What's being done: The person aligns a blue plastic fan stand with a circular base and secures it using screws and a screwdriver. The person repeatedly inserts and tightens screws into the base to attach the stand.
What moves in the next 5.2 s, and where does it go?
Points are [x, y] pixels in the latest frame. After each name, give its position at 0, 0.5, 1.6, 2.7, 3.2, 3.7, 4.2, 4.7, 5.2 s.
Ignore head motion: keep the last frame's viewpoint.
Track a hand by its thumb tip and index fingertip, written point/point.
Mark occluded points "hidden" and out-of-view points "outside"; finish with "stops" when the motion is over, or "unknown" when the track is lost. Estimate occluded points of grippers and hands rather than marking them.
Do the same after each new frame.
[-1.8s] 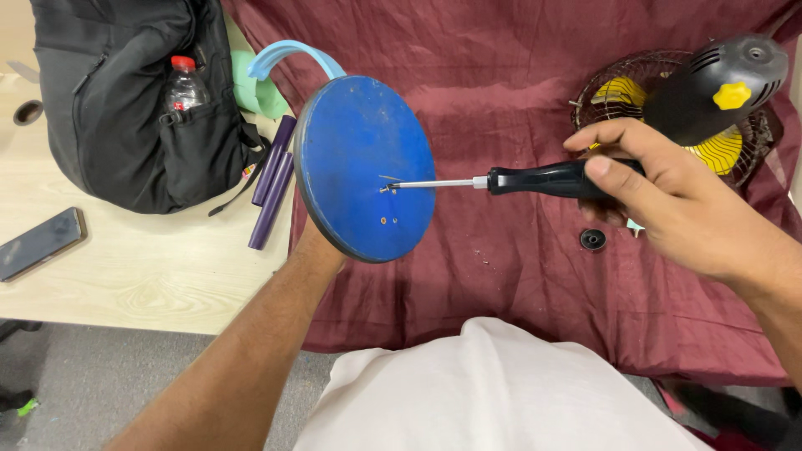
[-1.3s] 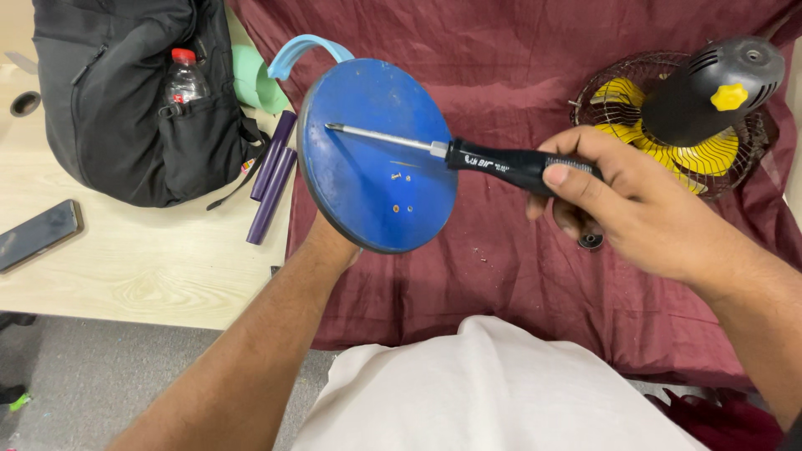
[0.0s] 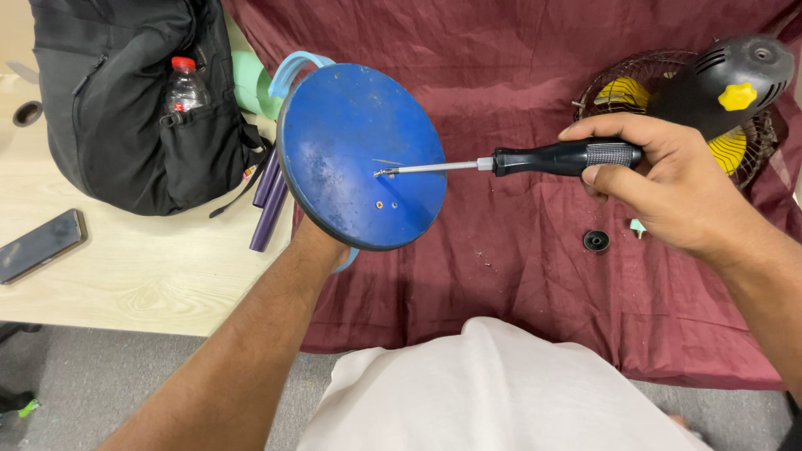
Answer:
round blue fan base with light blue stand: [362, 157] [367, 152] [357, 157] [352, 160] [354, 162] [356, 157] [354, 156] [359, 161] [346, 162]
black-handled screwdriver: [524, 160] [530, 152] [517, 166] [502, 175] [503, 176] [505, 180] [502, 181] [506, 178] [493, 180]
left hand: [351, 167]/[358, 158] [357, 165]/[369, 161] [371, 182]/[368, 160] [349, 159]/[357, 147] [330, 158]/[345, 145] [341, 154]/[354, 142] [352, 156]/[361, 144] [362, 164]/[366, 151] [359, 167]/[359, 153]
right hand: [589, 178]/[565, 142] [594, 172]/[575, 133] [580, 163]/[555, 153] [540, 200]/[543, 170] [559, 178]/[555, 170] [561, 162]/[571, 193] [547, 192]/[544, 169] [546, 198]/[556, 175] [538, 189]/[545, 183]

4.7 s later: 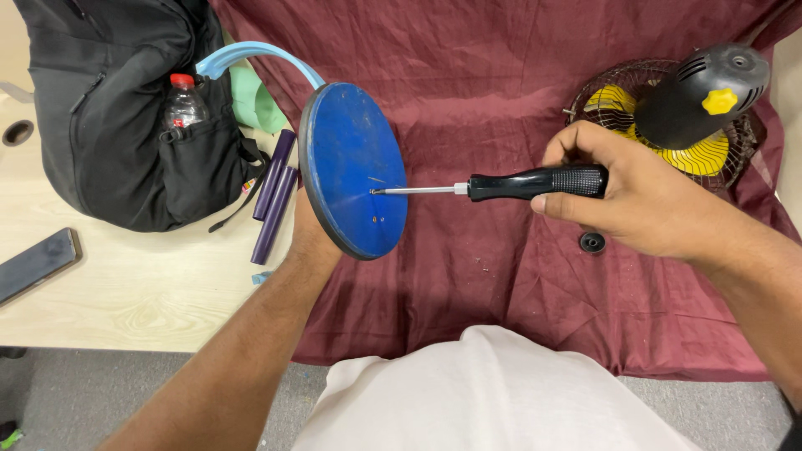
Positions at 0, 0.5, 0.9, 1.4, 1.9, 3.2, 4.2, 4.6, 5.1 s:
round blue fan base with light blue stand: [353, 170] [341, 172] [338, 171] [341, 168] [337, 162] [330, 157] [334, 156] [328, 150] hidden
black-handled screwdriver: [499, 187] [485, 189] [482, 191] [484, 194] [480, 189] [477, 183] [486, 169] [481, 174] [479, 173]
small metal screw: [373, 192] [362, 192] [360, 192] [362, 191] [358, 183] [352, 183] [358, 183] [353, 179] [351, 187]
left hand: [356, 174]/[360, 161] [353, 177]/[354, 163] [347, 181]/[349, 165] [343, 174]/[351, 161] [347, 173]/[347, 157] [335, 165]/[340, 150] [335, 164]/[341, 148] [320, 160]/[330, 143] unknown
right hand: [538, 206]/[547, 183] [530, 197]/[537, 191] [530, 200]/[539, 195] [534, 184]/[543, 203] [524, 205]/[523, 177] [528, 186]/[525, 198] [533, 189]/[519, 150] [532, 174]/[525, 153] [519, 196]/[510, 144]

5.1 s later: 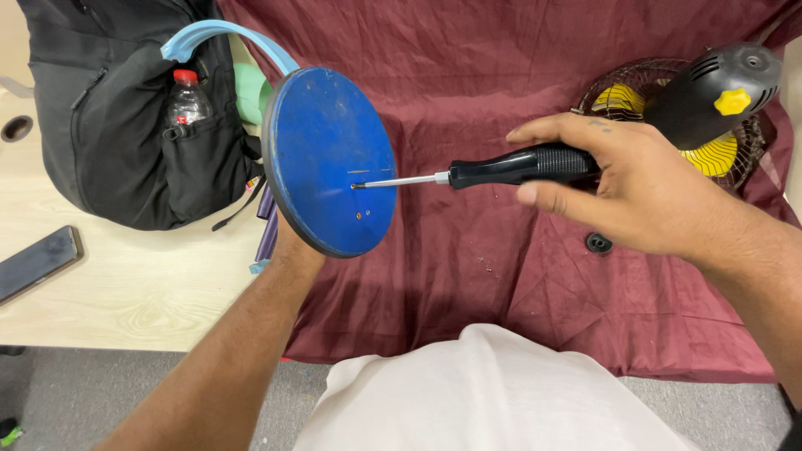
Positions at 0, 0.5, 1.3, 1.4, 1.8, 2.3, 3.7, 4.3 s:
round blue fan base with light blue stand: hidden hidden hidden hidden hidden [331, 152] [333, 160] [343, 171]
small metal screw: [353, 187] [351, 182] [345, 169] [344, 168] [345, 171] [354, 178] [353, 188] [362, 196]
right hand: [523, 195]/[515, 142] [528, 184]/[526, 173] [528, 192]/[514, 160] [525, 188]/[514, 156] [525, 192]/[515, 154] [535, 192]/[523, 147] [525, 177]/[528, 163] [579, 157]/[551, 136]

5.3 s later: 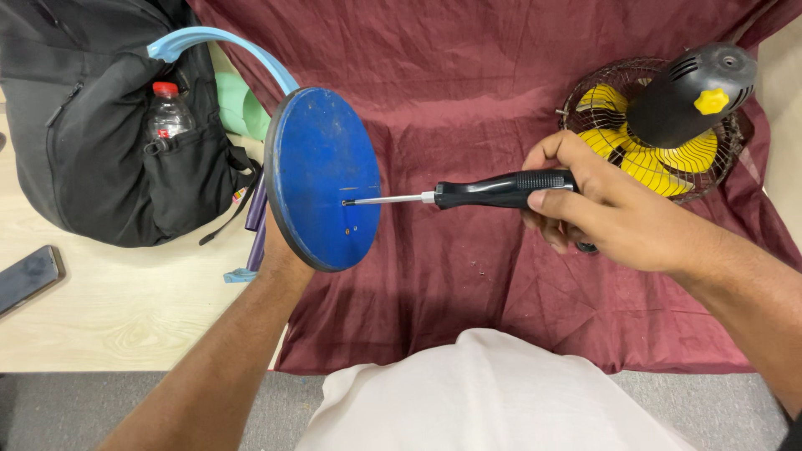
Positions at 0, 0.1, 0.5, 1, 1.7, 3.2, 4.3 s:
round blue fan base with light blue stand: [322, 178] [323, 180] [326, 184] [327, 186] [321, 194] [336, 198] [344, 200]
black-handled screwdriver: [466, 193] [467, 192] [468, 189] [466, 190] [464, 193] [472, 196] [480, 202]
small metal screw: [345, 203] [346, 203] [349, 205] [349, 207] [346, 212] [356, 217] [360, 222]
left hand: [299, 177]/[314, 161] [302, 179]/[317, 164] [310, 184]/[322, 170] [314, 184]/[325, 171] [312, 192]/[322, 179] [348, 199]/[352, 187] [361, 220]/[357, 209]
right hand: [536, 194]/[529, 184] [542, 177]/[540, 193] [530, 190]/[532, 169] [517, 206]/[519, 170] [516, 201]/[514, 173] [514, 193]/[523, 189] [526, 201]/[519, 193]

